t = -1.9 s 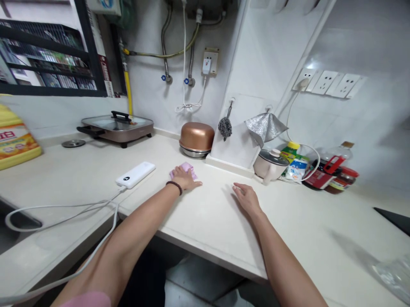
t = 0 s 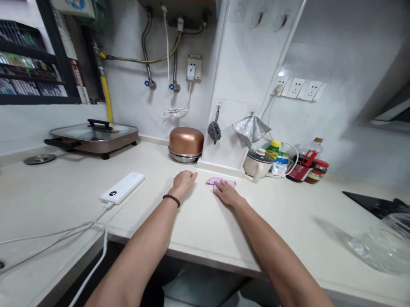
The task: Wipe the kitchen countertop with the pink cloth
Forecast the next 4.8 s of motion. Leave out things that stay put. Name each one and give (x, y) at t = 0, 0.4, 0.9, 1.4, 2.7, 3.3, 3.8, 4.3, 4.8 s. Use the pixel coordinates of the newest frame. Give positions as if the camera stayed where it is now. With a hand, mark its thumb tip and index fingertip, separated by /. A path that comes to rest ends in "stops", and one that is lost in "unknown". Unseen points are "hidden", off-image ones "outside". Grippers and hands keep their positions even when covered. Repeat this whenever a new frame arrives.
pink cloth: (220, 183) (235, 187) (223, 194) (224, 194) (211, 199) (260, 206) (203, 218) (286, 235) (228, 231)
right hand: (214, 191)/(214, 184) (227, 194)/(227, 187) (227, 196)/(224, 192) (228, 199)/(224, 193) (215, 202)/(214, 200) (262, 207)/(262, 208) (206, 223)/(205, 216) (289, 235)/(287, 230) (233, 237)/(230, 227)

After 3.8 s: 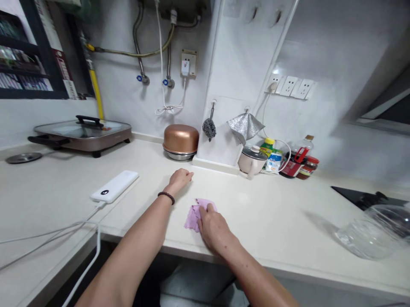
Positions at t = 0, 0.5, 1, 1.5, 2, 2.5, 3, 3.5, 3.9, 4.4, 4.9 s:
pink cloth: (199, 214) (278, 228) (223, 226) (231, 223) (266, 208) (231, 188) (245, 183) (276, 191) (234, 187) (253, 187) (240, 185)
right hand: (201, 219)/(200, 213) (281, 228)/(279, 223) (228, 232)/(224, 222) (236, 228)/(232, 219) (269, 210)/(269, 209) (234, 190)/(233, 189) (248, 189)/(247, 184) (264, 188)/(269, 191) (233, 192)/(235, 191) (253, 193)/(255, 192) (242, 191)/(241, 188)

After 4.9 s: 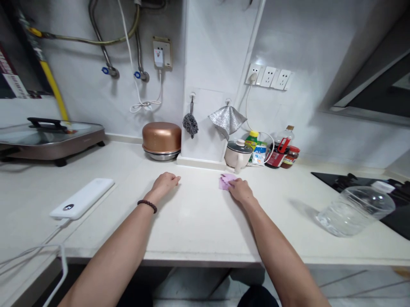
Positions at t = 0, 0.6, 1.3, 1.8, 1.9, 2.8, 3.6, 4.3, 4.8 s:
pink cloth: (227, 181) (193, 197) (210, 182) (184, 179) (181, 189) (190, 199) (200, 197) (213, 200) (212, 199)
left hand: (180, 178)/(176, 187) (179, 178)/(177, 187) (180, 177)/(178, 186) (178, 175)/(176, 182) (177, 175)/(176, 182) (177, 176)/(176, 184) (178, 177)/(176, 186) (195, 194)/(195, 195) (205, 203)/(203, 202)
right hand: (229, 187)/(228, 183) (199, 207)/(194, 197) (210, 189)/(211, 181) (185, 188)/(184, 180) (181, 199)/(178, 189) (195, 211)/(190, 199) (204, 208)/(200, 197) (235, 208)/(232, 200) (344, 213)/(398, 222)

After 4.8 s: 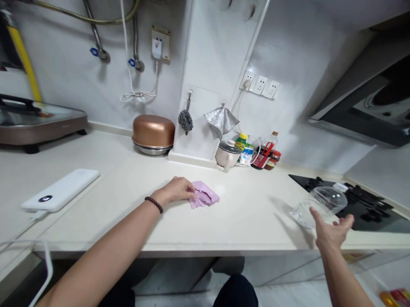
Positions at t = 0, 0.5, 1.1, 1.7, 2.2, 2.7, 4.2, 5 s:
pink cloth: (203, 194) (185, 188) (157, 181) (192, 192) (192, 192) (186, 193) (229, 192) (155, 224)
clear plastic bottle: (320, 206) (285, 190) (220, 187) (300, 200) (294, 202) stops
left hand: (196, 198)/(194, 197) (187, 192)/(181, 191) (164, 177)/(158, 179) (179, 170)/(177, 176) (174, 164)/(169, 175) (170, 164)/(166, 174) stops
right hand: (312, 209)/(348, 215) (279, 190)/(291, 181) (227, 195)/(225, 177) (293, 194)/(309, 191) (293, 212)/(292, 214) (194, 197)/(187, 188) (231, 199)/(228, 189) (160, 237)/(151, 218)

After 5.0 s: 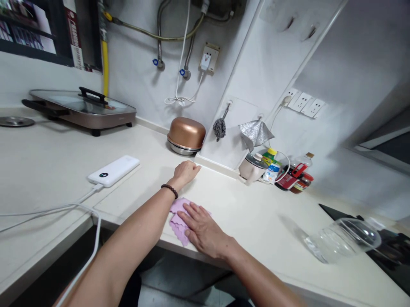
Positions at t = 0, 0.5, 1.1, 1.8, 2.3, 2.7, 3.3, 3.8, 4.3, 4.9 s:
pink cloth: (183, 220) (228, 227) (210, 175) (190, 172) (174, 169) (157, 169) (132, 193) (127, 210) (245, 225) (217, 177)
left hand: (200, 167)/(195, 174) (204, 169)/(199, 177) (204, 166)/(200, 173) (211, 168)/(207, 176) (225, 179)/(218, 184) (228, 181)/(220, 187) (227, 177)/(217, 184) (223, 175)/(207, 184) (213, 163)/(202, 175) (209, 157)/(205, 169)
right hand: (186, 234)/(179, 213) (235, 240)/(227, 221) (212, 179)/(210, 172) unknown

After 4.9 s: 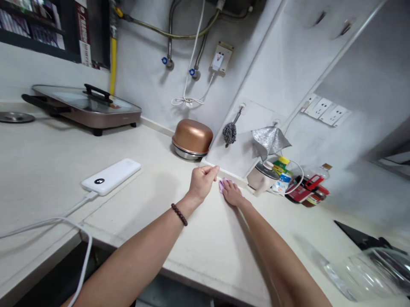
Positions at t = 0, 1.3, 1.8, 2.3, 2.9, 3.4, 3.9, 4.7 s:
pink cloth: (223, 186) (252, 194) (266, 197) (275, 222) (287, 274) (270, 222) (259, 199) (260, 246)
left hand: (219, 166)/(214, 181) (219, 176)/(212, 188) (218, 178)/(206, 187) (216, 181)/(204, 187) (219, 185)/(209, 191) (223, 188)/(211, 194) (223, 189)/(212, 195) (219, 186)/(208, 192)
right hand: (223, 189)/(222, 181) (256, 200)/(253, 194) (268, 201)/(266, 195) (280, 230)/(274, 219) (295, 297)/(284, 267) (274, 232)/(267, 219) (261, 201)/(257, 194) (268, 265)/(258, 242)

